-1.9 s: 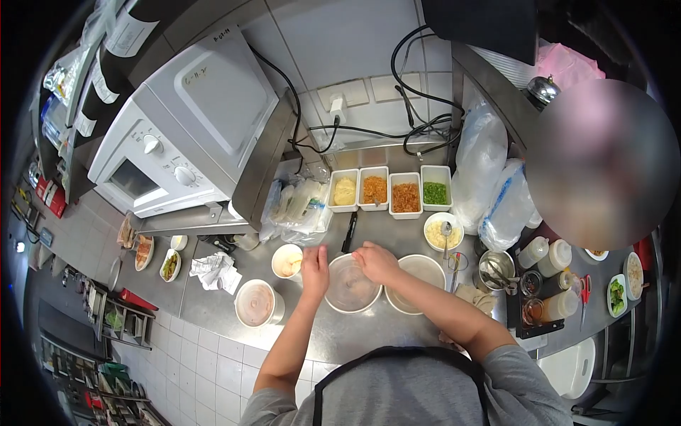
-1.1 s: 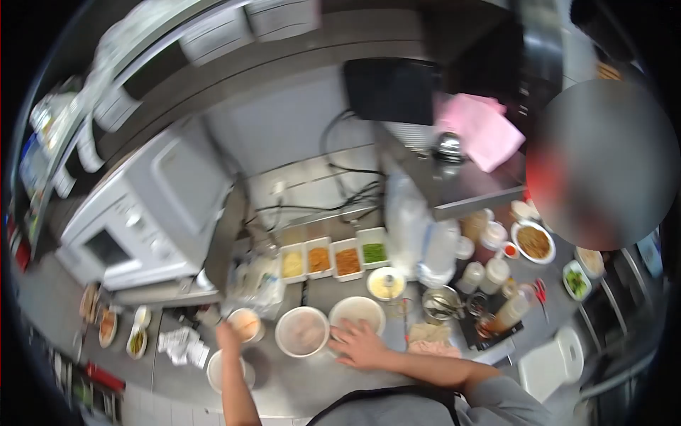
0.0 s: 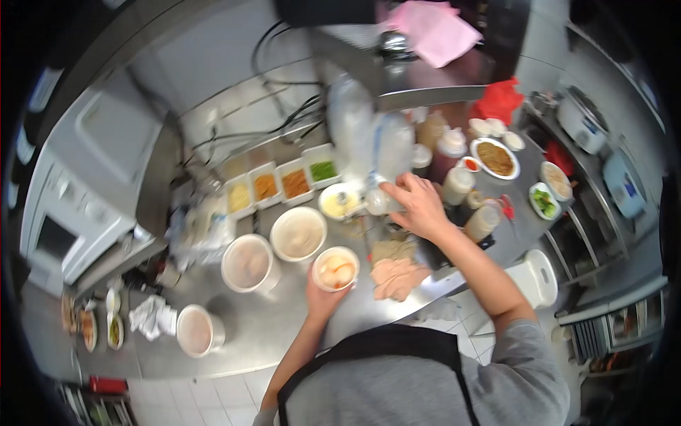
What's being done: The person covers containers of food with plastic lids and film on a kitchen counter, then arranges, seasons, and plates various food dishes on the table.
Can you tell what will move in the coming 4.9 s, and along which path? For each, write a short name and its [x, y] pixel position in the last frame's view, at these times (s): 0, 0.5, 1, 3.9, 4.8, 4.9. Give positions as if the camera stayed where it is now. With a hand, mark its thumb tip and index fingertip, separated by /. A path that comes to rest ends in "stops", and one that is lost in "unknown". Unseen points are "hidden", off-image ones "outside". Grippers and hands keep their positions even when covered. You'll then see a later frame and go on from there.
small clear squeeze bottle: [385, 198] [362, 233] [432, 159] [432, 187] stops
square white dish of green pepper stir-fry: [115, 331] [115, 331] [115, 331] [151, 354] [327, 271] [329, 274]
left hand: [351, 285]/[319, 259] [351, 283]/[319, 257] [349, 283]/[325, 257] [159, 389]/[164, 377] [288, 304]/[298, 282] [288, 303]/[300, 282]
right hand: [396, 215]/[385, 187] [374, 241]/[360, 230] [426, 173]/[435, 142] [369, 27]/outside [343, 100]/[330, 95] [303, 197]/[294, 194]

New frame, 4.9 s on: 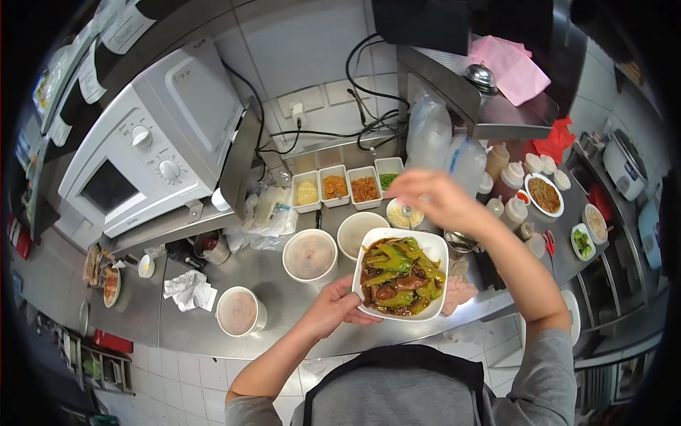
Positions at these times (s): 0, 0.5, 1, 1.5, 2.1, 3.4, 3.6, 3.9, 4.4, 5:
square white dish of green pepper stir-fry: [401, 275] [404, 292] [448, 262] [583, 234] [578, 201] [573, 195] [573, 195] [573, 195] [571, 194] [566, 191]
left hand: [361, 296]/[373, 278] [356, 306]/[373, 292] [403, 279]/[420, 263] [571, 219]/[563, 216] [582, 195]/[570, 190] [577, 198]/[565, 188] [578, 200]/[566, 190] [574, 201]/[563, 191] [572, 202]/[561, 192] [564, 241]/[559, 220]
right hand: [406, 199]/[396, 194] [389, 253]/[374, 250] [507, 238]/[484, 226] [598, 246]/[591, 234] [581, 213]/[584, 217] [560, 210]/[556, 212] [553, 207]/[553, 205] [552, 201]/[553, 202] [572, 206]/[577, 207] [580, 201]/[573, 199]

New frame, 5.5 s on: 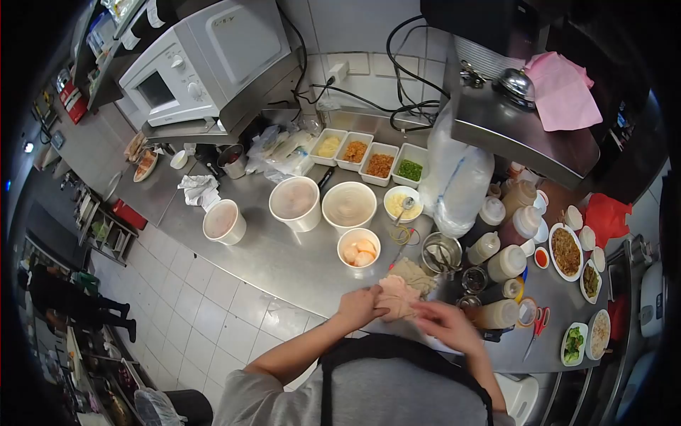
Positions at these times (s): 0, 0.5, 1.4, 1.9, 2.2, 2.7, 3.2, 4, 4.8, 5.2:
small paper cup of round dumplings: [359, 250] [356, 249] [317, 255] [317, 255] [317, 255] [324, 259] stops
small clear plastic lid: hidden hidden hidden hidden [265, 151] [325, 259] stops
strip of clear tape: hidden hidden hidden hidden hidden hidden hidden hidden [490, 371] [408, 330]
left hand: [388, 305]/[378, 292] [350, 277]/[337, 240] unknown
right hand: [427, 323]/[420, 308] [395, 302]/[400, 294] unknown

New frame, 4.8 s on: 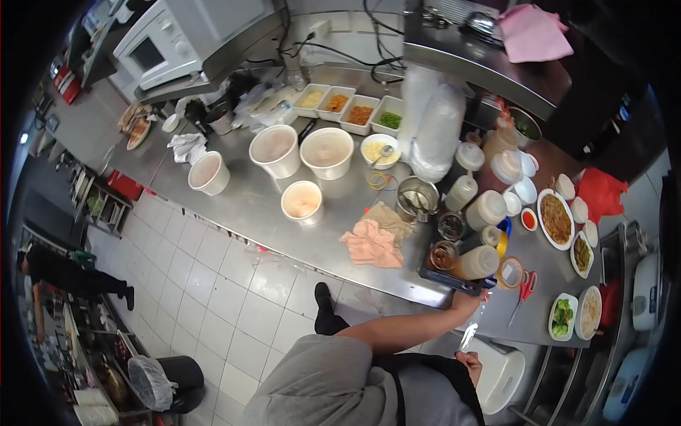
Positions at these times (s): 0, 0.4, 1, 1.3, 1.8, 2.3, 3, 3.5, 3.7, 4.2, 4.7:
small paper cup of round dumplings: [302, 202] [302, 202] [308, 201] [272, 198] [263, 187] stops
small clear plastic lid: [301, 200] [301, 200] [308, 200] [272, 197] [261, 184] stops
large lidded paper tub of beige food: [327, 152] [327, 152] [327, 152] [327, 152] [327, 151] [332, 206] [332, 211] [332, 211] [332, 211] [330, 208] [326, 204]
strip of clear tape: [471, 331] [376, 269] [305, 200] [278, 200] hidden hidden hidden hidden hidden hidden hidden
strip of clear tape: hidden hidden hidden hidden hidden hidden [471, 338] [425, 316] [340, 230] [330, 208] hidden
left hand: [487, 293]/[486, 295] [349, 240]/[347, 237] [283, 191]/[287, 192] [262, 199]/[268, 194] [316, 169]/[311, 168] [320, 225]/[316, 211] [486, 290]/[482, 287] [437, 299]/[444, 289] [345, 183]/[343, 180] [327, 192]/[324, 193] [417, 305]/[422, 300]
right hand: [454, 356]/[456, 357] [398, 279]/[382, 295] [327, 191]/[328, 197] [294, 187]/[297, 183] [475, 315]/[475, 314] [495, 271]/[489, 278] [454, 365]/[453, 366] [407, 350]/[405, 344] [341, 283]/[340, 282] [320, 236]/[330, 236] [508, 284]/[499, 283]

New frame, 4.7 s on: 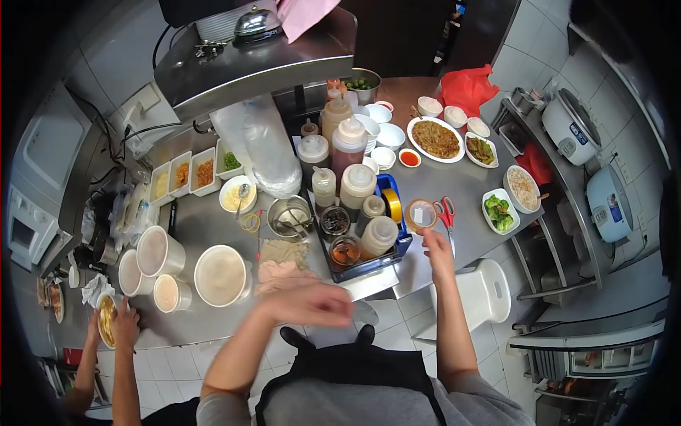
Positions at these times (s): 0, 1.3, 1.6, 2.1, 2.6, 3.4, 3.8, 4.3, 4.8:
small paper cup of round dumplings: [170, 293] [170, 293] [170, 293] [170, 293] [170, 293] [175, 298] [178, 266] [176, 260] [176, 260]
small clear plastic lid: [166, 293] [166, 293] [166, 293] [166, 293] [166, 293] [171, 298] [174, 266] [173, 260] [173, 260]
large lidded paper tub of pinkish food: [159, 251] [159, 251] [159, 251] [159, 251] [166, 250] [160, 226] stops
medium lidded paper tub of reddish soup: [132, 274] [132, 274] [132, 274] [132, 274] [132, 274] [134, 268] [167, 335] [191, 304] [191, 304]
strip of clear tape: hidden [390, 307] [169, 290] [144, 255] [170, 250] hidden hidden hidden hidden
left hand: [342, 318]/[343, 310] [371, 306]/[374, 298] [141, 303]/[136, 300] [130, 281]/[133, 282] [156, 273]/[164, 278] [130, 285]/[128, 279] [154, 349]/[150, 333] [190, 323]/[167, 316] [403, 275]/[413, 269]
right hand: [420, 232]/[412, 236] [394, 329]/[393, 340] [204, 260]/[222, 285] [148, 218]/[167, 220] [170, 218]/[184, 230] [183, 318]/[165, 314] [190, 279]/[169, 281] [406, 236]/[402, 232] [426, 291]/[430, 293]

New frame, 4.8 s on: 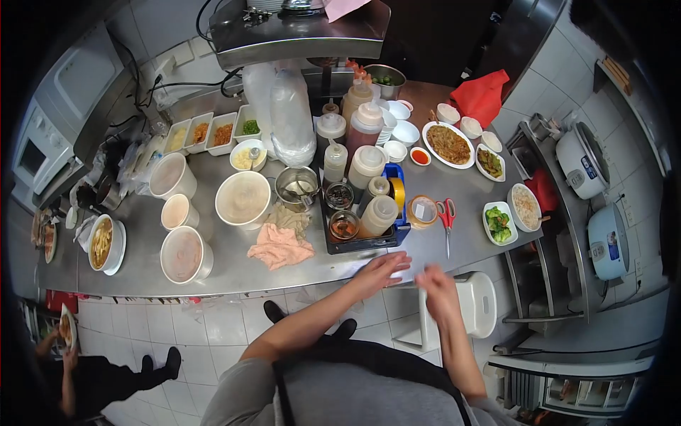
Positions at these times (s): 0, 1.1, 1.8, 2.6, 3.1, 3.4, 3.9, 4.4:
small clear squeeze bottle: [334, 162] [334, 162] [334, 162] [334, 162] [333, 160] [330, 151] [127, 220] [112, 247]
white bowl of yellow soup on a saucer: [103, 243] [103, 243] [103, 243] [109, 248] [115, 252] [123, 258] stops
strip of clear tape: [413, 259] [203, 271] [200, 255] [192, 253] [187, 251] [187, 251] hidden hidden
left hand: [396, 259]/[407, 257] [163, 246]/[160, 242] [154, 252]/[153, 254] [118, 273]/[114, 273] [123, 277]/[125, 276] [132, 286]/[133, 283] [96, 288]/[106, 281] [85, 285]/[97, 279]
right hand: [417, 276]/[420, 280] [235, 304]/[234, 301] [213, 270]/[216, 261] [214, 129]/[216, 129] [320, 160]/[343, 138] [310, 158]/[329, 144] [124, 236]/[115, 209] [112, 250]/[106, 237]

